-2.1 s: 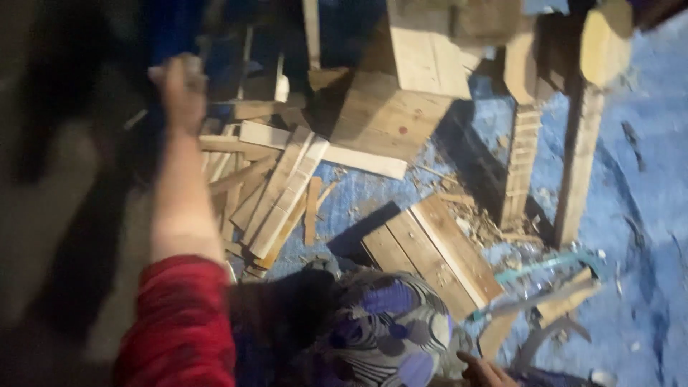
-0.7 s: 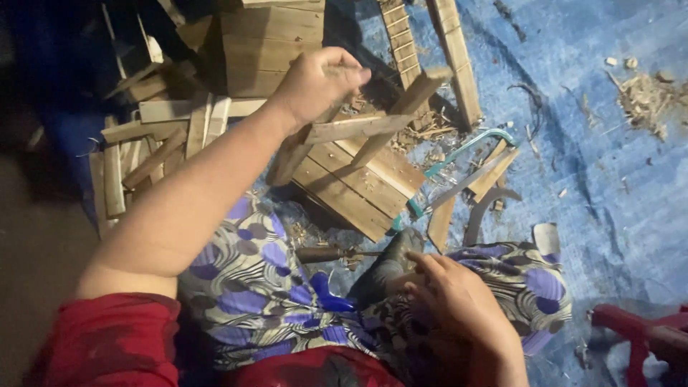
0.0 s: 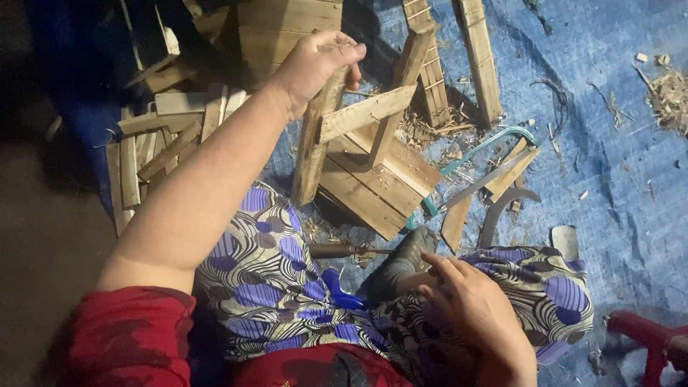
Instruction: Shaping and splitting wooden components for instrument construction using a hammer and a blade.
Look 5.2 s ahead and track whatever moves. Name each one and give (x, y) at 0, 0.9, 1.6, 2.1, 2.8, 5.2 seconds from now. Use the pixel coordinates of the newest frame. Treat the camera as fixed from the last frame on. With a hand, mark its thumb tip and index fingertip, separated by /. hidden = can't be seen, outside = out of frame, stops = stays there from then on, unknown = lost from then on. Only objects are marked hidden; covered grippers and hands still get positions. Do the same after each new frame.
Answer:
H-shaped wooden frame: (363, 112) (387, 167) (394, 133) (383, 149) (386, 142) (382, 154)
claw hammer with black grip: hidden hidden hidden hidden (531, 287) (546, 156)
left hand: (360, 52)/(360, 53) (388, 215)/(399, 208) (409, 164)/(410, 161) (390, 195)/(395, 192) (359, 185)/(380, 162) (376, 186)/(381, 179)
right hand: (426, 292)/(426, 254) (419, 296)/(420, 257) (620, 319)/(636, 326) (530, 254)/(525, 252) (484, 259)/(487, 256) (636, 92)/(621, 99)

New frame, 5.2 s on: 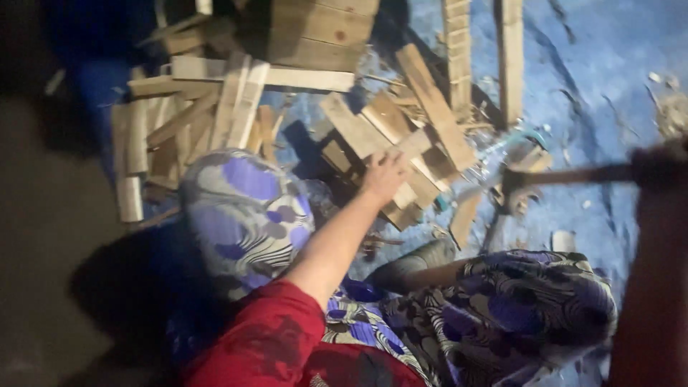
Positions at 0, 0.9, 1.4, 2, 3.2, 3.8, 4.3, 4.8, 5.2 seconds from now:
H-shaped wooden frame: (409, 146) (407, 138) (406, 139) (403, 140) (420, 139) stops
claw hammer with black grip: (591, 175) (465, 113) (462, 111) (492, 92) (641, 258) (626, 245) (610, 238) (503, 139) (471, 126)
left hand: (398, 179)/(404, 172) (398, 179)/(398, 173) (397, 178)/(400, 171) (396, 179)/(400, 172) (415, 141)/(415, 144) (414, 146)/(409, 140) (417, 138)/(412, 132) (394, 157)/(399, 133) (396, 166)/(406, 134)
right hand: outside/(682, 131) (493, 42)/(482, 65) (497, 37)/(484, 56) (535, 36)/(521, 46) outside outside/(662, 229) (672, 218)/(643, 209) (527, 87)/(515, 97) (473, 78)/(465, 92)

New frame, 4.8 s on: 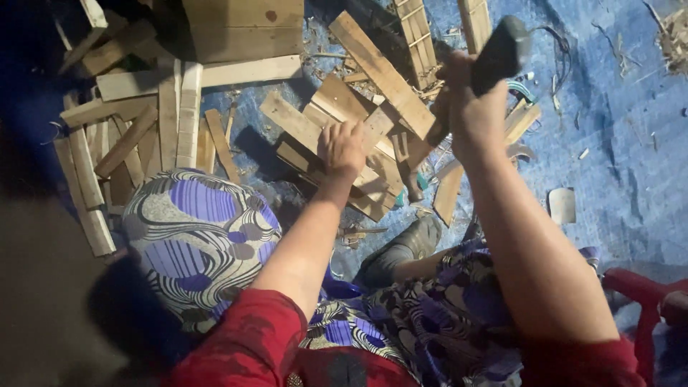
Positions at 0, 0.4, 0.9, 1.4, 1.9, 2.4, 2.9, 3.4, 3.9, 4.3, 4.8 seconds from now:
H-shaped wooden frame: (374, 126) (377, 122) (374, 123) (368, 126) (359, 119) (363, 120) (363, 123) (372, 127) (371, 126) (371, 131) (377, 127)
claw hammer with black grip: (446, 116) (415, 106) (406, 92) (405, 94) (394, 128) (399, 144) (403, 156) (384, 162) (381, 170) (417, 138) (425, 130)
left hand: (359, 145)/(359, 119) (363, 155)/(365, 120) (363, 151)/(366, 123) (365, 148)/(364, 127) (363, 150)/(363, 128) (352, 136)/(360, 120) (362, 141)/(368, 129) (357, 139)/(361, 133) (355, 149)/(357, 141) (364, 147)/(359, 149) (370, 135)/(367, 132)
right hand: (459, 55)/(452, 67) (406, 52)/(403, 69) (395, 33)/(398, 54) (400, 63)/(405, 58) (371, 103)/(382, 119) (379, 126)/(380, 128) (379, 148)/(384, 150) (361, 166)/(366, 150) (362, 173)/(363, 154) (393, 117)/(392, 124) (404, 101)/(403, 109)

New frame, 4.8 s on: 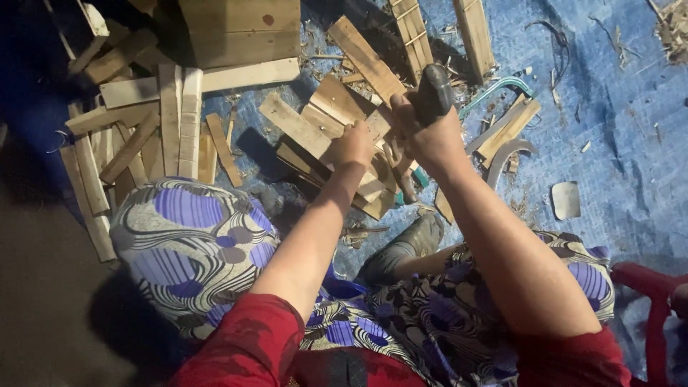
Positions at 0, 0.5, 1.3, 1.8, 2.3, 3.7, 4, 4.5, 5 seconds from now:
H-shaped wooden frame: (372, 128) (371, 126) (360, 127) (368, 129) (392, 123) (354, 127) (354, 126) (364, 136) (378, 133)
claw hammer with black grip: (417, 129) (411, 131) (398, 127) (369, 145) (408, 171) (362, 78) (355, 67) (380, 118) (392, 174)
left hand: (366, 137)/(364, 134) (363, 129)/(364, 128) (381, 148)/(369, 129) (395, 119)/(381, 127) (461, 111)/(454, 102) (357, 147)/(355, 129) (357, 147)/(352, 127) (358, 143)/(355, 130) (361, 148)/(359, 133)
right hand: (395, 101)/(395, 108) (391, 104)/(387, 123) (373, 121)/(373, 117) (344, 142)/(357, 130) (381, 160)/(383, 154) (335, 24)/(350, 42) (328, 23)/(341, 38) (361, 109)/(363, 114) (368, 189)/(361, 170)

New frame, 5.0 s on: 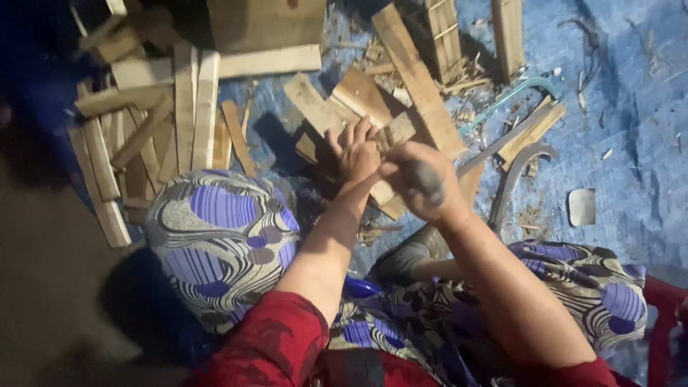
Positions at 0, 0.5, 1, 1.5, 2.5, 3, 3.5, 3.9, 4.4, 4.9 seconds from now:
H-shaped wooden frame: (393, 131) (380, 129) (380, 129) (380, 129) (375, 132) (380, 133) (397, 128) (400, 129) (401, 128) (397, 132)
claw hammer with black grip: (417, 177) (511, 170) (597, 221) (671, 231) (632, 204) (594, 190) (585, 189) (582, 192) stops
left hand: (375, 146)/(374, 131) (361, 139)/(373, 129) (377, 135)/(381, 132) (387, 125)/(382, 121) (329, 112)/(334, 109) (335, 143)/(346, 135) (382, 178)/(404, 149) (399, 174)/(409, 163) (405, 158)/(404, 159) (370, 124)/(373, 122)
right hand: (392, 192)/(384, 172) (493, 155)/(466, 169) (645, 228)/(583, 215) outside outside outside/(650, 155) (646, 150)/(623, 151) (642, 154)/(613, 157) (638, 159)/(604, 160) (635, 157)/(605, 160)

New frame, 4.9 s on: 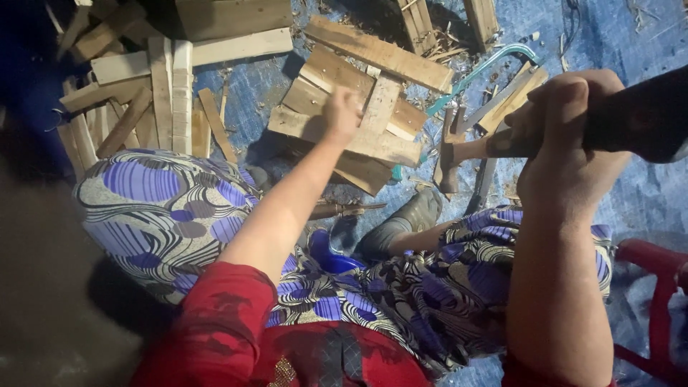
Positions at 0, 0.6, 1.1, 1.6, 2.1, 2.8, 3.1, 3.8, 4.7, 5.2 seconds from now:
H-shaped wooden frame: (380, 106) (379, 105) (381, 107) (382, 105) (379, 104) (258, 1) (243, 5) (251, 60) (292, 96) (297, 91)
claw hammer with black grip: (525, 140) (511, 143) (510, 145) (509, 146) (509, 144) (507, 125) (433, 124) (429, 131) (409, 186) (392, 126)
left hand: (351, 100)/(354, 97) (278, 107)/(277, 109) (279, 114)/(281, 115) (270, 107)/(269, 114) (364, 161)/(361, 115) (265, 21)/(268, 18) (238, 31)/(245, 40) (283, 16)/(243, 20) (362, 87)/(329, 87) (369, 91)/(337, 85)
right hand: (575, 90)/(553, 100) (565, 87)/(549, 100) (558, 90)/(544, 103) (562, 90)/(547, 101) (559, 87)/(542, 98) (517, 92)/(507, 94) (432, 107)/(426, 99) (420, 137)/(430, 117) (409, 158)/(405, 170) (383, 76)/(385, 97)

